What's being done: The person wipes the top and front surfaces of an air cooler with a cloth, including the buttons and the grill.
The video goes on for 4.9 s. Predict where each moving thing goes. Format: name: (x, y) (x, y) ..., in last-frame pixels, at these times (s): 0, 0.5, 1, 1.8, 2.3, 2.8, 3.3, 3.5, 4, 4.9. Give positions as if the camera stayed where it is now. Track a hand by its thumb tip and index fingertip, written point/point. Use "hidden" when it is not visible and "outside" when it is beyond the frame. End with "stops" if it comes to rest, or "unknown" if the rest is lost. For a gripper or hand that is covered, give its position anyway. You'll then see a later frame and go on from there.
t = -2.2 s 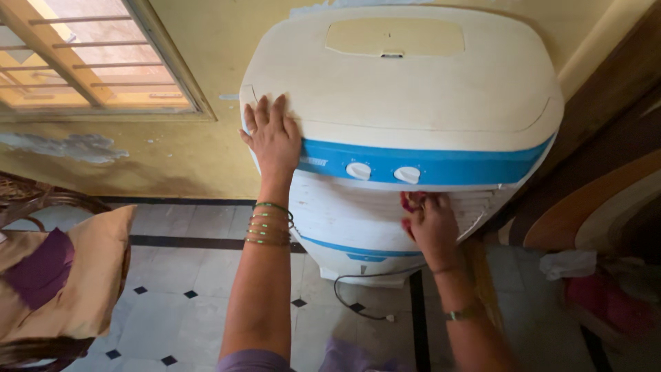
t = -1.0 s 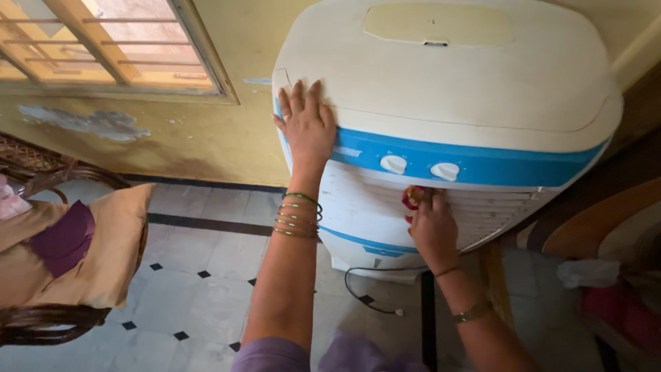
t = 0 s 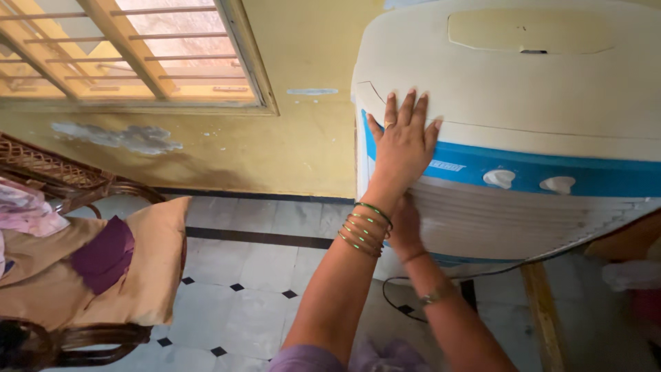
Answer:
red and yellow cloth: (502, 214) (536, 220) (447, 207) (506, 215) (461, 211) (420, 206) (409, 211) (420, 214) (456, 214) (586, 229)
left hand: (437, 123)/(424, 95) (435, 125)/(424, 96) (432, 123)/(418, 91) (429, 123)/(414, 92) (424, 122)/(411, 92) (425, 124)/(412, 93) (425, 123)/(411, 93) (423, 122)/(408, 92) (424, 121)/(409, 91) (417, 120)/(402, 96)
right hand: (374, 200)/(383, 187) (533, 213)/(525, 208) (447, 215)/(451, 207) (509, 220)/(517, 212) (445, 213)/(462, 196) (425, 211)/(429, 193) (414, 209)/(419, 186) (423, 207)/(429, 187) (462, 220)/(466, 206) (593, 230)/(607, 203)

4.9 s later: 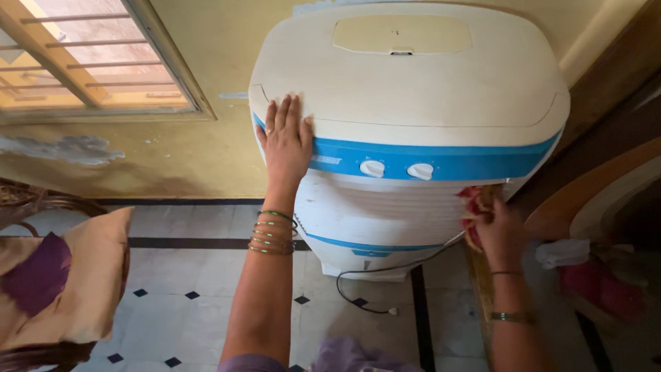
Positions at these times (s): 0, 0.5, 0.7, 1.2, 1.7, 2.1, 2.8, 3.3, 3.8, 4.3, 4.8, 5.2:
red and yellow cloth: (476, 210) (442, 212) (473, 211) (459, 210) (387, 217) (454, 202) (324, 191) (375, 188) (344, 188) (373, 185) (362, 189) (464, 170)
left hand: (307, 120)/(293, 99) (302, 121)/(288, 98) (303, 121)/(288, 99) (300, 120)/(285, 97) (301, 121)/(283, 99) (299, 123)/(281, 100) (301, 125)/(285, 96) (305, 134)/(294, 103) (307, 135)/(297, 104) (304, 134)/(294, 104) (299, 133)/(286, 100) (298, 131)/(281, 102)
right hand: (481, 210)/(491, 185) (442, 212)/(448, 191) (479, 212)/(489, 193) (460, 214)/(466, 212) (393, 224)/(392, 200) (457, 205)/(476, 194) (328, 188)/(318, 177) (387, 180)/(385, 168) (366, 185)/(363, 177) (378, 179)/(379, 165) (363, 187)/(362, 173) (451, 180)/(457, 155)

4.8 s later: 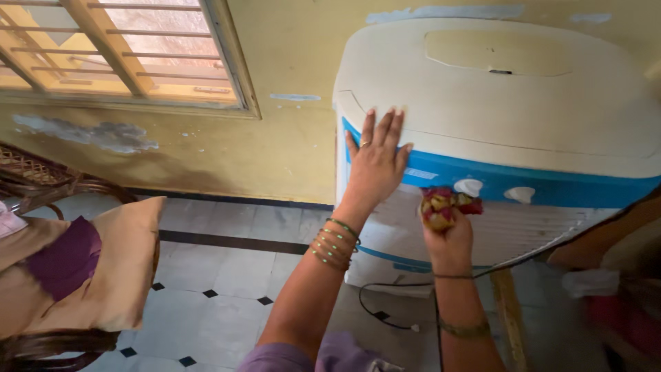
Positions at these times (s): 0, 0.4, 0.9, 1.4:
red and yellow cloth: (444, 207) (606, 205) (503, 124) (580, 103)
right hand: (446, 204)/(444, 191) (589, 213)/(595, 187) (453, 160)/(468, 125) (575, 121)/(565, 98)

